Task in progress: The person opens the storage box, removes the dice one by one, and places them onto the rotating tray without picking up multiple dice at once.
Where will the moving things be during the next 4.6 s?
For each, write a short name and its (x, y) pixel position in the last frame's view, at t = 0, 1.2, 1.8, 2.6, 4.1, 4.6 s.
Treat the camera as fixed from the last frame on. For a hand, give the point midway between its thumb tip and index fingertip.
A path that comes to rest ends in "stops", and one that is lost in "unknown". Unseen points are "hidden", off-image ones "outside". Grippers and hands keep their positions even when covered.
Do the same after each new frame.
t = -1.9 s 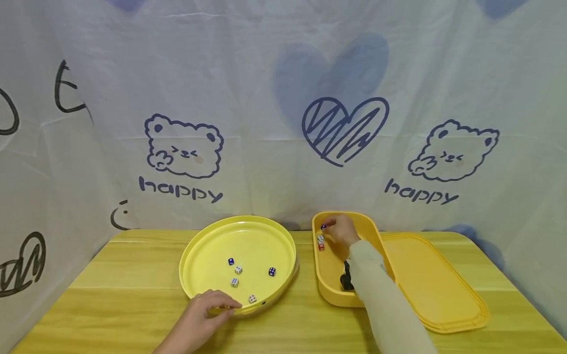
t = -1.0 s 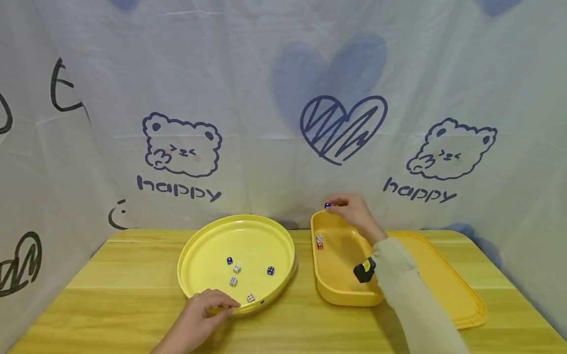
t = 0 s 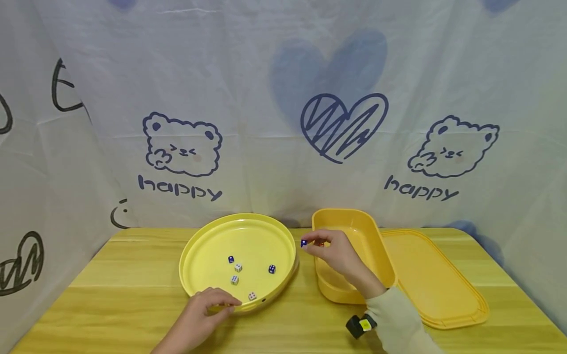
blue die: (304, 243) (261, 277) (260, 279) (266, 285) stops
right hand: (300, 240) (260, 271) (259, 274) (261, 269) (317, 203) (320, 212)

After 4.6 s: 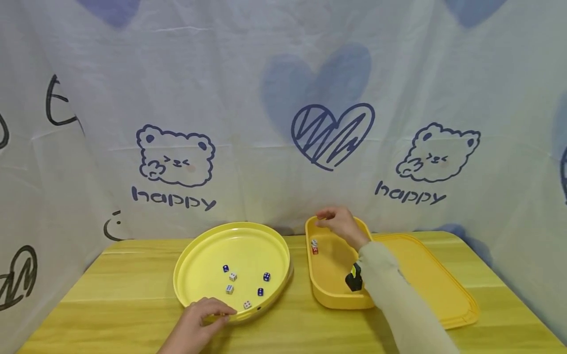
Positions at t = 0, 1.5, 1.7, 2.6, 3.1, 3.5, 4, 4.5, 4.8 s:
white die: (314, 242) (314, 241) (314, 240) (324, 224) (328, 221) (326, 216) (317, 222) (306, 239) (301, 249)
right hand: (313, 217) (312, 238) (312, 238) (320, 221) (325, 219) (322, 215) (314, 221) (303, 238) (298, 247)

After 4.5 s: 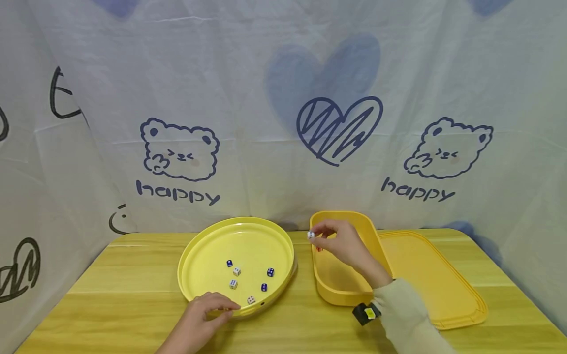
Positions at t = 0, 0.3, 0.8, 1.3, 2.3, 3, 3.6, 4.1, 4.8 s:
white die: (311, 235) (305, 246) (290, 260) (272, 268) (268, 276) (266, 290) stops
right hand: (307, 235) (302, 243) (287, 256) (272, 265) (267, 273) (269, 268) (272, 263) (292, 229) (312, 215)

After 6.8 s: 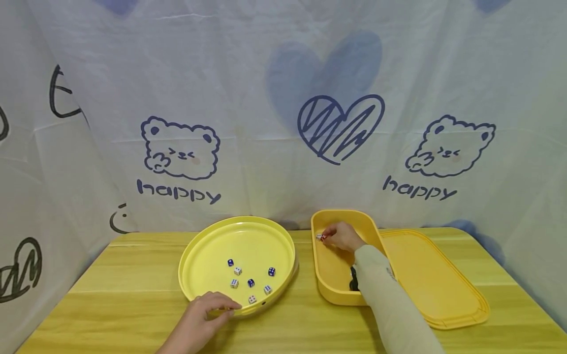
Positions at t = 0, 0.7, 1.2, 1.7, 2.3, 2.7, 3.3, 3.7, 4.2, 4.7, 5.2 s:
red die: (322, 237) (317, 215) (308, 217) (302, 237) (295, 249) (286, 253) (263, 260) (262, 266) (264, 268) (283, 268) (283, 268)
right hand: (320, 237) (313, 217) (304, 219) (298, 237) (292, 247) (283, 251) (262, 259) (261, 264) stops

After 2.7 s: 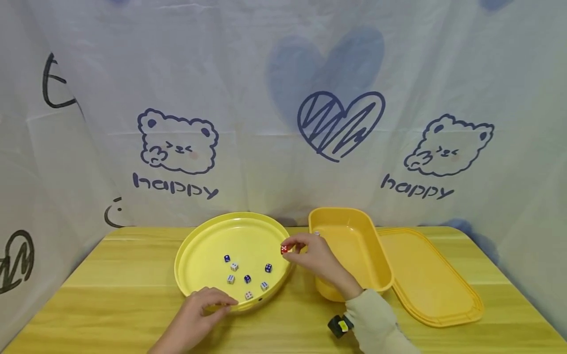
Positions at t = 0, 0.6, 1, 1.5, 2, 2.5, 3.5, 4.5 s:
red die: (283, 250) (260, 257) (259, 262) (261, 264) (280, 264) stops
right hand: (280, 247) (260, 255) (258, 261) (260, 262) (260, 260) (261, 260) (274, 228) (310, 212)

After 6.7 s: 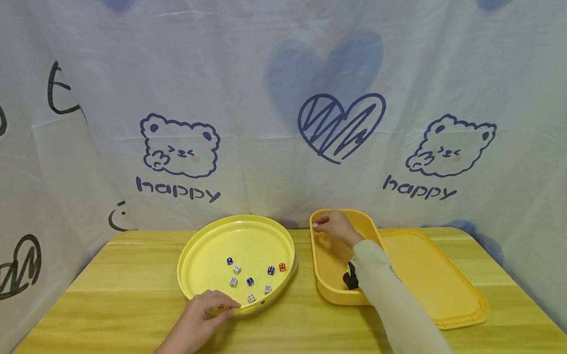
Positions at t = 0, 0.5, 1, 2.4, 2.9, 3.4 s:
white die: (315, 225) (314, 216) (310, 223) (297, 259) (270, 268) hidden
right hand: (311, 223) (310, 215) (306, 221) (293, 255) (269, 265) unknown

